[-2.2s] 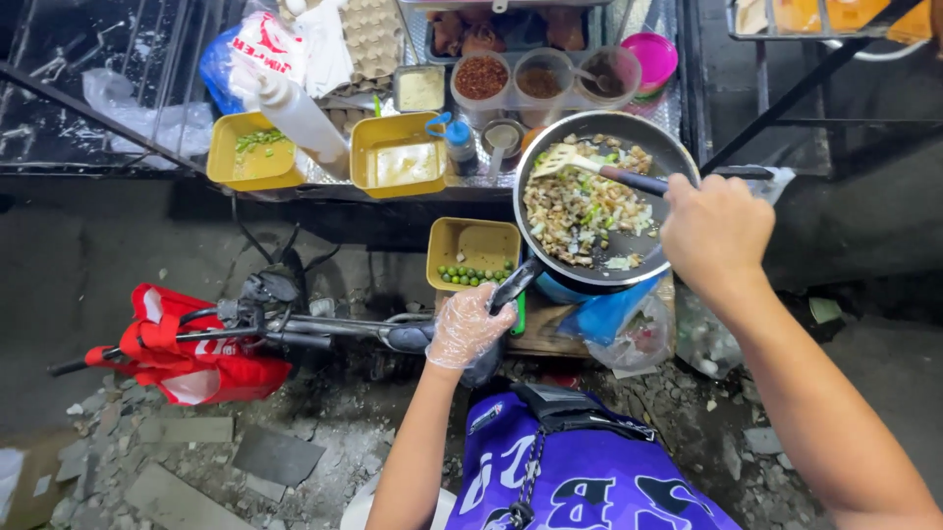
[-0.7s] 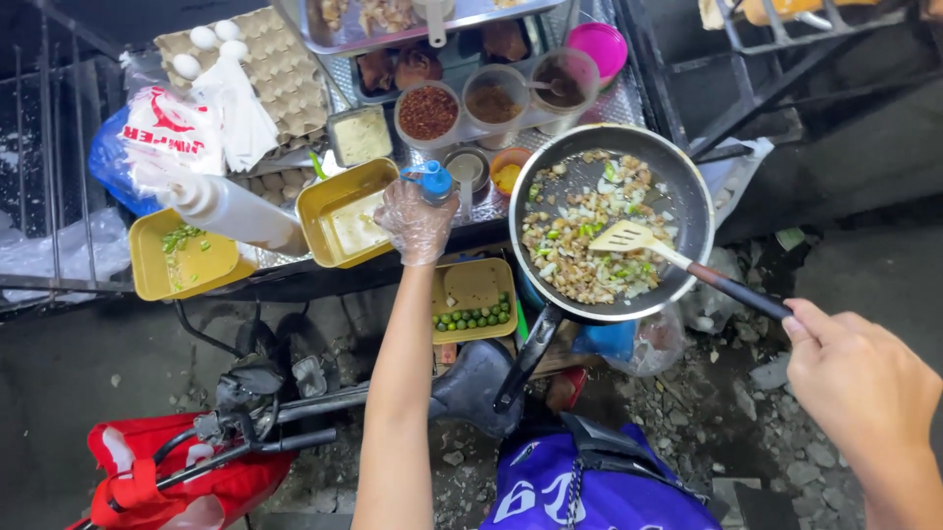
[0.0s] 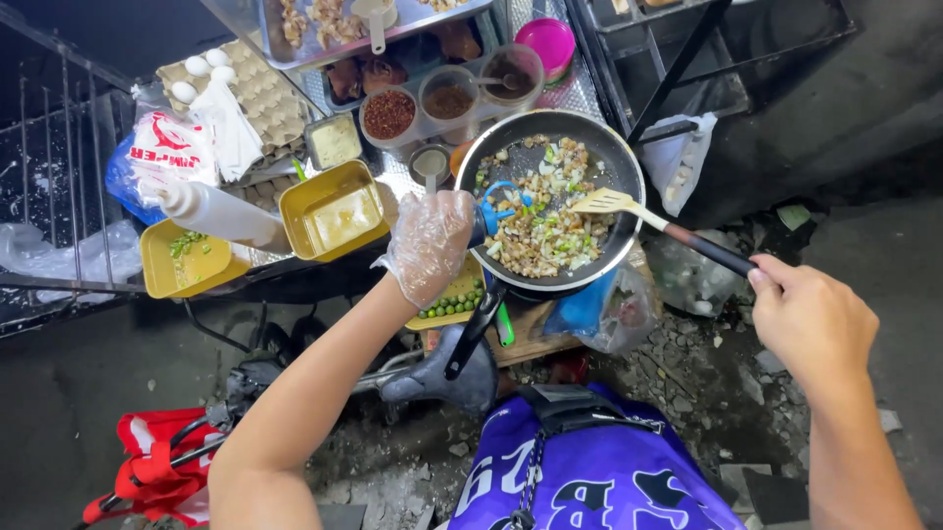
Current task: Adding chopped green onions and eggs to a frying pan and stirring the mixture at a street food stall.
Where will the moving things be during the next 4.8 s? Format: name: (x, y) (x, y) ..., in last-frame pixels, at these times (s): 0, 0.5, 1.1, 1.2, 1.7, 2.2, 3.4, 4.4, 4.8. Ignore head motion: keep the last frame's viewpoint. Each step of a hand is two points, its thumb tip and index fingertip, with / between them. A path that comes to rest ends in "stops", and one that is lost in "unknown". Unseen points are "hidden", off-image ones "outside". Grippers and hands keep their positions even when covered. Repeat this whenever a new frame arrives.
slotted spatula with dark handle: (670, 228) (676, 225) (680, 229) (680, 230) (679, 232) (672, 237) (647, 261) (671, 288) (586, 234)
small sauce bottle with blue cap: (471, 222) (485, 228) (486, 235) (484, 237) (479, 242) (466, 244) (432, 240) (393, 184) (397, 186)
left hand: (445, 217)/(455, 224) (455, 217)/(466, 233) (460, 226)/(468, 237) (459, 225)/(467, 238) (454, 232)/(461, 243) (446, 237)/(453, 238) (411, 251)/(423, 243) (416, 186)/(385, 176) (422, 189)/(371, 182)
right hand: (766, 278)/(751, 269) (774, 270)/(757, 263) (779, 273)/(759, 262) (778, 274)/(759, 263) (777, 278)/(762, 265) (771, 289)/(756, 279) (724, 330)/(720, 321) (763, 346)/(762, 325) (669, 278)/(661, 262)

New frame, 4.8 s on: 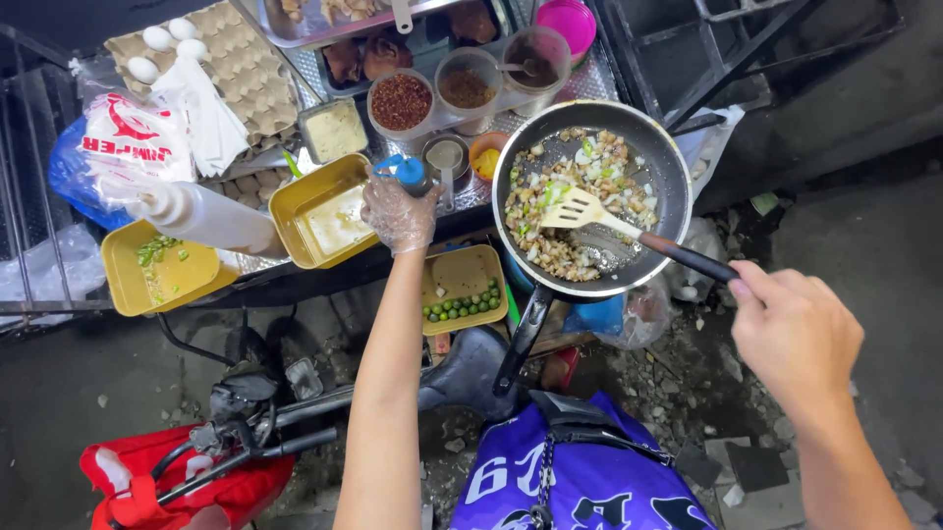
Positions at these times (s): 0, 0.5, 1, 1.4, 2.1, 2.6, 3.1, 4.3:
slotted spatula with dark handle: (648, 238) (740, 196) (662, 190) (658, 198) (628, 203) (674, 250) (660, 284) (629, 222)
left hand: (443, 186)/(384, 178) (528, 323)/(496, 321) (538, 356)/(522, 347) (538, 358)/(518, 362) (540, 358)/(524, 352) (539, 357)/(523, 362) (543, 356)/(525, 362) (535, 355)/(512, 348)
right hand: (747, 286)/(735, 269) (877, 206)/(865, 191) (770, 153)/(740, 142) (771, 165)/(751, 167) (691, 241)/(703, 247) (752, 289)/(763, 321) (733, 338)/(732, 311) (716, 230)/(707, 215)

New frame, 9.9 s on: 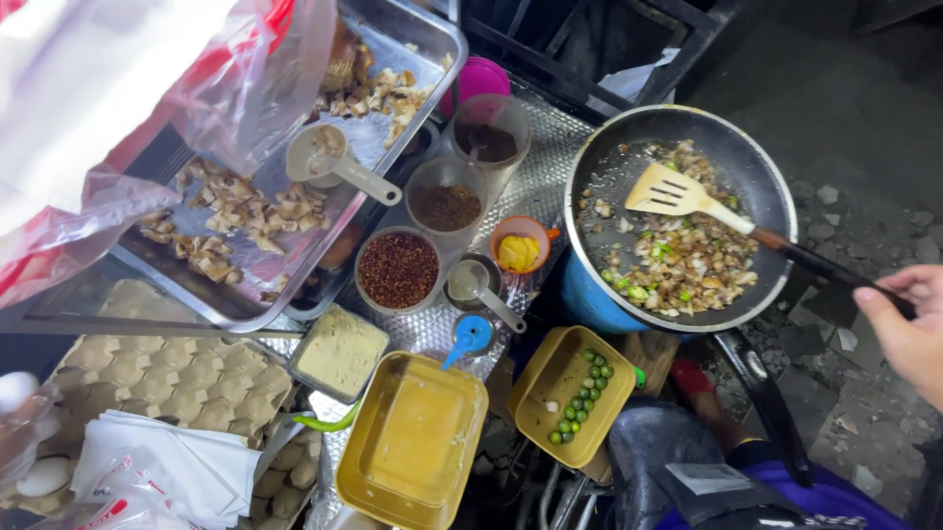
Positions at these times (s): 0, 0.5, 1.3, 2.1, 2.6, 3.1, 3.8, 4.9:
black frying pan: (681, 218) (681, 218) (681, 218) (680, 226) (664, 223) (674, 222) (724, 215) (724, 215)
slotted spatula with dark handle: (760, 234) (725, 230) (753, 257) stops
white egg: hidden hidden outside (736, 84) (712, 98) (741, 76) (768, 156) (698, 150)
right hand: (862, 293)/(887, 283) (827, 290)/(832, 278) outside (741, 81)/(720, 69) (723, 87)/(699, 78) (756, 64)/(728, 55) (792, 130)/(749, 131) (702, 168)/(664, 154)

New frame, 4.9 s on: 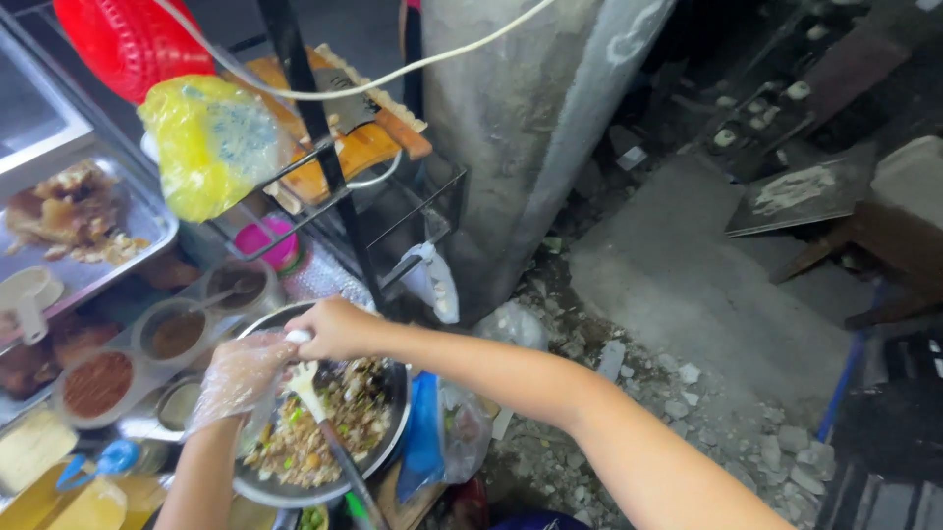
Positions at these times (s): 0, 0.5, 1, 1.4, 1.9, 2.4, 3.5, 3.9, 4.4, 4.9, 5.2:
white egg: (299, 337) (305, 325) (296, 327) (311, 328) (312, 334) (298, 318) (377, 301) (538, 289) hidden hidden hidden
white egg: hidden hidden hidden hidden hidden hidden (328, 320) (293, 339) (237, 388) (284, 356) (320, 340)
left hand: (300, 344)/(289, 342) (310, 331)/(298, 328) (289, 339)/(289, 347) (308, 339)/(287, 349) (315, 345)/(309, 320) (288, 330)/(285, 305) (362, 304)/(347, 295) (299, 314)/(298, 303) (237, 398)/(237, 362) (285, 350)/(271, 341) (308, 329)/(305, 326)
right hand: (292, 352)/(277, 334) (289, 339)/(287, 327) (291, 342)/(306, 344) (308, 344)/(297, 317) (329, 341)/(301, 316) (321, 324)/(289, 307) (386, 307)/(371, 291) (540, 287)/(539, 287) (559, 329)/(556, 331) (368, 347)/(356, 322) (317, 366)/(310, 323)

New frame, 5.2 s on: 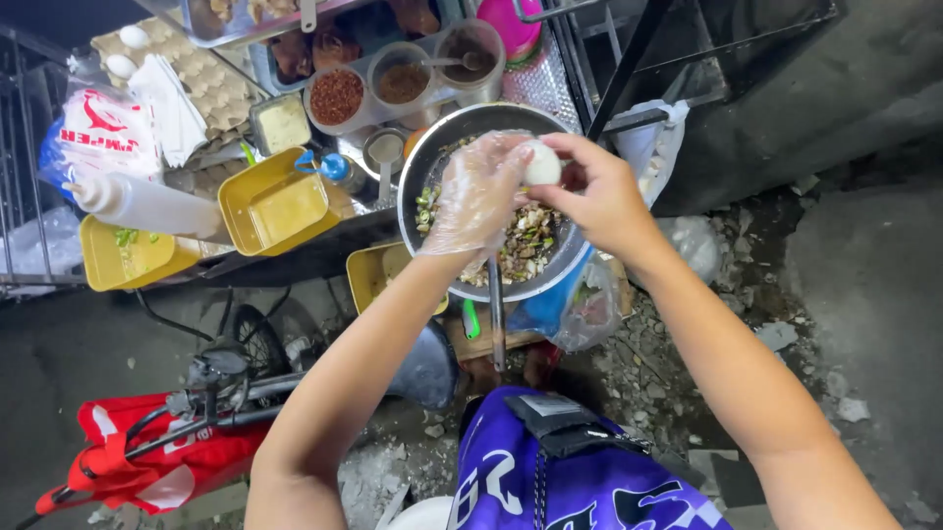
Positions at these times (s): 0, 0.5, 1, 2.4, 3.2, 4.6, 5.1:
white egg: (538, 163) (652, 147) (604, 151) (515, 123) (521, 138) (528, 149) (536, 151)
left hand: (533, 145)/(529, 139) (410, 279)/(393, 264) (407, 327)/(391, 310) (490, 136)/(506, 106) (512, 152)/(517, 139) (515, 166)/(525, 144) (520, 161)/(536, 138)
right hand: (524, 190)/(539, 140) (651, 158)/(653, 123) (611, 156)/(611, 121) (523, 139)/(521, 93) (518, 155)/(507, 141) (522, 169)/(520, 162) (551, 166)/(537, 147)

